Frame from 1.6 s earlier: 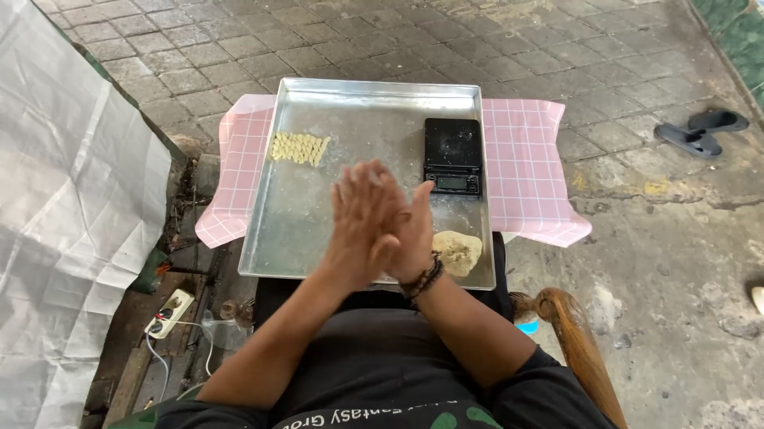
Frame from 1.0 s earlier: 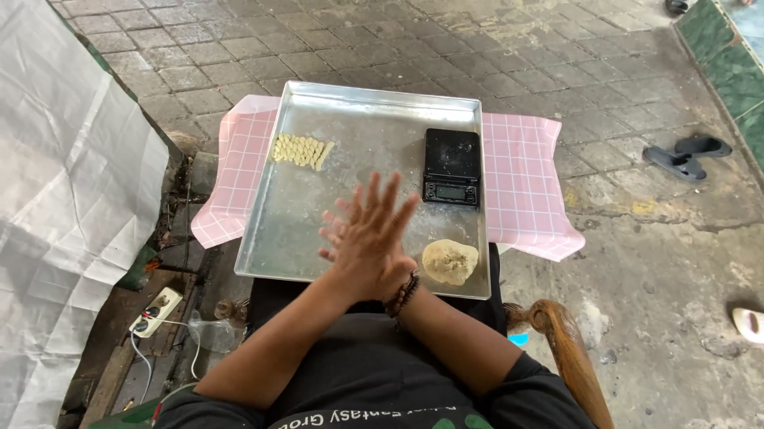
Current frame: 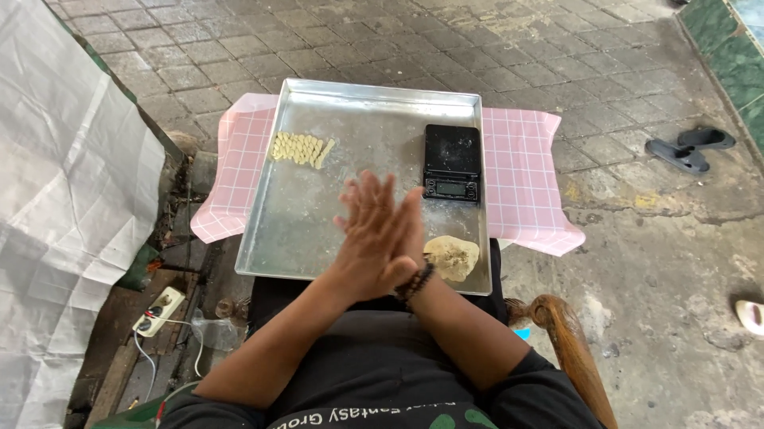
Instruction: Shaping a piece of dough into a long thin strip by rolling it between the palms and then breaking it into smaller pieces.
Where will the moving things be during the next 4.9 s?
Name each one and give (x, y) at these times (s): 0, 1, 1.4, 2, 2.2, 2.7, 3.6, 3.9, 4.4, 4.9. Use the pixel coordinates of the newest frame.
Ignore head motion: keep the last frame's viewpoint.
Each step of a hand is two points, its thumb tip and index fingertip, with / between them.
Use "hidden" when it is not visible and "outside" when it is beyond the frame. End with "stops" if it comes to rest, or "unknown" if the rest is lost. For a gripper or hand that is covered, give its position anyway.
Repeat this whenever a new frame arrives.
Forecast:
left hand: (418, 264)/(415, 192) (405, 249)/(396, 181) (403, 247)/(392, 180) (418, 271)/(422, 201) (400, 250)/(390, 183) (419, 267)/(415, 193) (420, 272)/(422, 199) (420, 273)/(419, 201) (415, 270)/(421, 196) (402, 245)/(394, 177)
right hand: (440, 220)/(410, 162) (436, 208)/(393, 162) (436, 200)/(386, 160) (426, 190)/(370, 162) (431, 187)/(374, 161) (422, 183)/(368, 163) (416, 183)/(364, 165) (430, 188)/(391, 173) (398, 184)/(349, 162) (391, 189)/(348, 165)

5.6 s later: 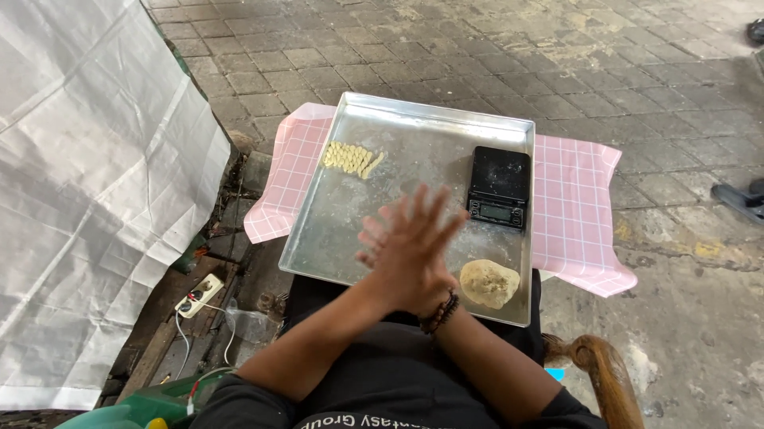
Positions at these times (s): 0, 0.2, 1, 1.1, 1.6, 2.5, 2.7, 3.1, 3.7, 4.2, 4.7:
left hand: (462, 280)/(465, 215) (453, 275)/(448, 210) (456, 287)/(458, 212) (462, 302)/(475, 225) (447, 266)/(443, 196) (446, 263)/(444, 194) (460, 285)/(468, 211) (460, 285)/(466, 215) (448, 270)/(446, 199) (467, 304)/(480, 224) (453, 286)/(465, 211)
right hand: (473, 247)/(437, 192) (487, 237)/(444, 188) (486, 210)/(429, 181) (471, 209)/(414, 182) (447, 270)/(439, 194) (469, 203)/(418, 177) (454, 207)/(408, 181) (490, 214)/(432, 179) (484, 290)/(479, 211) (489, 264)/(468, 194) (469, 247)/(438, 188)

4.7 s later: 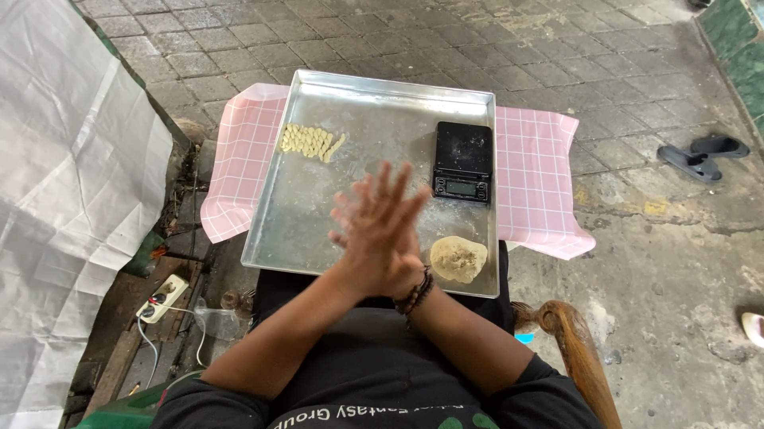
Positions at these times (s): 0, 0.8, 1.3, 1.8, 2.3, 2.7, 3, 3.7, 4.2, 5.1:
left hand: (420, 268)/(428, 190) (424, 264)/(426, 188) (409, 247)/(401, 173) (413, 253)/(410, 180) (432, 269)/(437, 194) (418, 261)/(425, 186) (417, 258)/(418, 183) (427, 272)/(431, 195) (422, 268)/(432, 195) (416, 253)/(411, 177)
right hand: (435, 228)/(399, 167) (423, 207)/(373, 167) (435, 190)/(377, 163) (450, 193)/(391, 161) (449, 272)/(437, 196) (440, 201)/(382, 161) (440, 272)/(436, 194) (463, 249)/(444, 182) (448, 242)/(420, 186) (457, 219)/(413, 183)

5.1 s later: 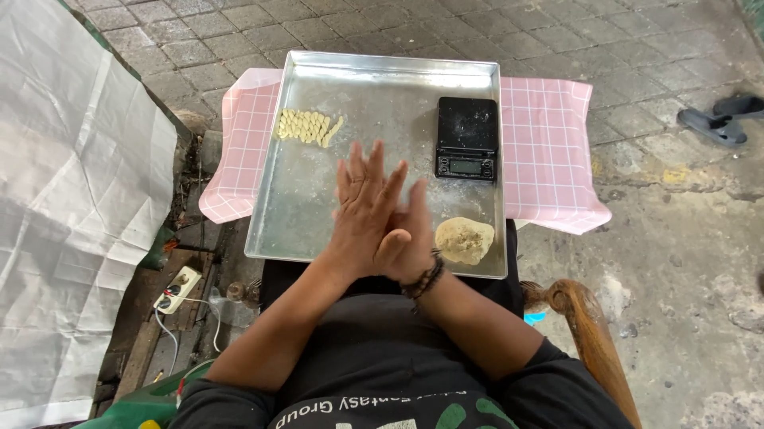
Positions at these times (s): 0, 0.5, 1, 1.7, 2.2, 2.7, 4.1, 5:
left hand: (413, 239)/(405, 160) (428, 261)/(428, 177) (425, 255)/(427, 174) (420, 258)/(416, 174) (425, 265)/(427, 177) (402, 250)/(406, 166) (422, 260)/(421, 178) (420, 257)/(424, 176)
right hand: (454, 202)/(407, 167) (446, 184)/(394, 162) (414, 172)/(358, 164) (434, 176)/(372, 152) (433, 170)/(368, 147) unknown

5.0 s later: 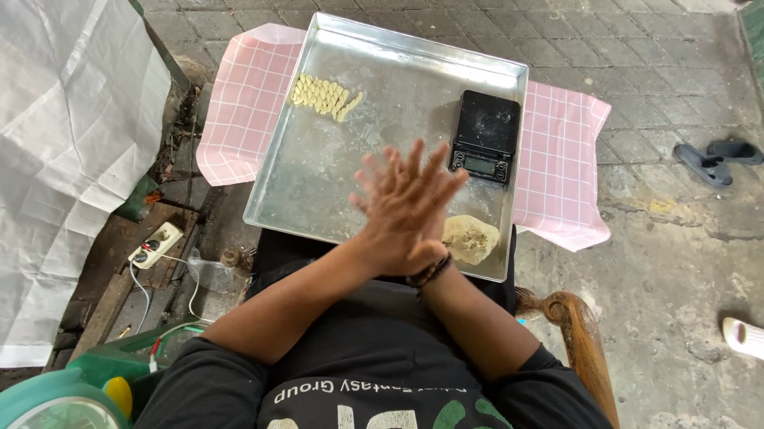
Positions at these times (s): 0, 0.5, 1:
left hand: (445, 252)/(461, 169) (435, 230)/(439, 149) (438, 232)/(439, 152)

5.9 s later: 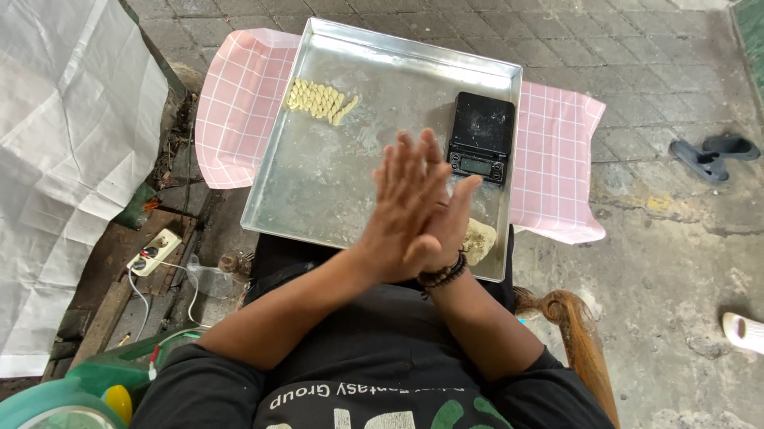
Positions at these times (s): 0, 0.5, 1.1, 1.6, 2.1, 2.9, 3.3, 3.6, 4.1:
left hand: (436, 249)/(444, 164) (425, 244)/(437, 160) (428, 267)/(453, 174) (424, 264)/(452, 170) (433, 241)/(439, 164) (418, 284)/(457, 179) (434, 265)/(444, 175) (378, 206)/(407, 110) (406, 229)/(441, 140)

